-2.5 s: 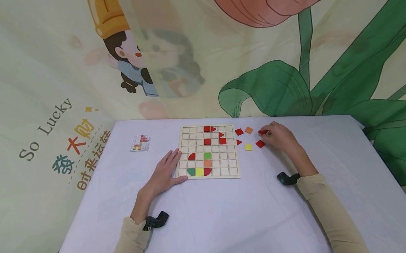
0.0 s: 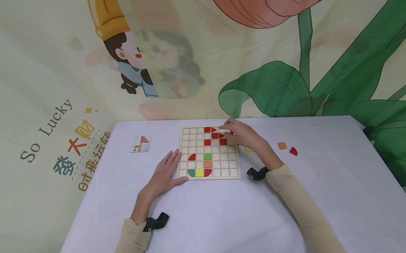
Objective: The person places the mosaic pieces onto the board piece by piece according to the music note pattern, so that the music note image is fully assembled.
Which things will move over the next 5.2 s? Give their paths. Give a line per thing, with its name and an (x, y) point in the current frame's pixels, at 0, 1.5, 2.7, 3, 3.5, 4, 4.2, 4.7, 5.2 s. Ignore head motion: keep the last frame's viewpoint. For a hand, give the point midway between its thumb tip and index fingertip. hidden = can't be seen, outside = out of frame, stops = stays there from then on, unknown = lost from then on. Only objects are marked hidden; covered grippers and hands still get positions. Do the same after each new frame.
red triangle tile: hidden (239, 143) (239, 143) (241, 139) (232, 136) (229, 141) stops
right hand: (221, 134) (239, 147) (239, 147) (236, 143) (225, 139) (228, 145) stops

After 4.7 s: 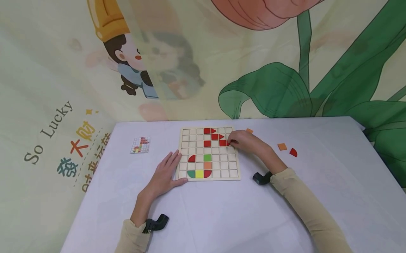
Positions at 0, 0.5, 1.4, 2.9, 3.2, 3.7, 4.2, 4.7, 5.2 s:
red square tile: hidden hidden (260, 146) (260, 148) (260, 147) (252, 143) (218, 143) (214, 143) (214, 143)
right hand: (229, 145) (229, 146) (260, 131) (264, 153) (261, 152) (252, 147) (217, 145) (213, 146) (213, 147)

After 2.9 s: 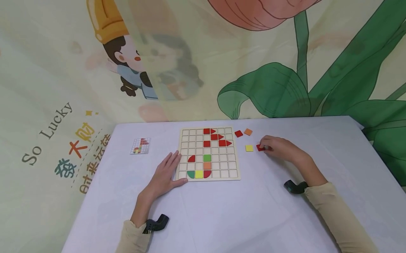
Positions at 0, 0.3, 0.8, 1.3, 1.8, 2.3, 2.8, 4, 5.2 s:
red square tile: (259, 148) (260, 146) (252, 143) (217, 143) stops
yellow square tile: (249, 148) (249, 148) (249, 148) (249, 148) (249, 148) (249, 148) (249, 148) (249, 148) (232, 148)
right hand: (263, 153) (261, 151) (252, 147) (216, 146) (213, 147) (213, 147) (225, 149) (254, 153) (231, 151)

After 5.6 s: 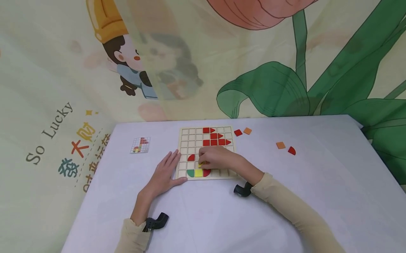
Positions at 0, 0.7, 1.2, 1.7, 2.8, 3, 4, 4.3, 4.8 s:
red quarter-circle tile: (292, 150) (292, 150) (292, 150) hidden (291, 149) (291, 149) (211, 152) (200, 156) (198, 157)
right hand: (199, 168) (198, 171) (225, 147) (259, 146) (290, 154) (289, 153) (208, 157) (197, 161) (195, 162)

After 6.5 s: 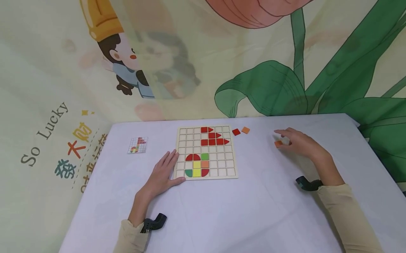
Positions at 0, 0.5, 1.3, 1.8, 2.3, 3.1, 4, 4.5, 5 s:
orange square tile: (278, 143) (279, 145) (223, 157) (191, 165) stops
right hand: (277, 141) (277, 148) (222, 160) (189, 170) (186, 170) (187, 164) (238, 128) (239, 134) (237, 136)

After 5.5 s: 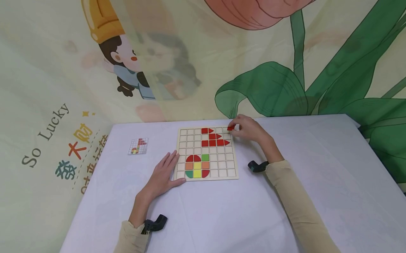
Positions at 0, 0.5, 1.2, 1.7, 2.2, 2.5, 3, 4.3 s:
red square tile: (231, 128) (207, 136) stops
orange square tile: (246, 131) (246, 131) (246, 131) (246, 131) (246, 131) (246, 131) (246, 131) (205, 150)
right hand: (230, 131) (206, 138) (202, 139) (202, 139) (229, 132) (247, 129) (245, 134) (202, 156)

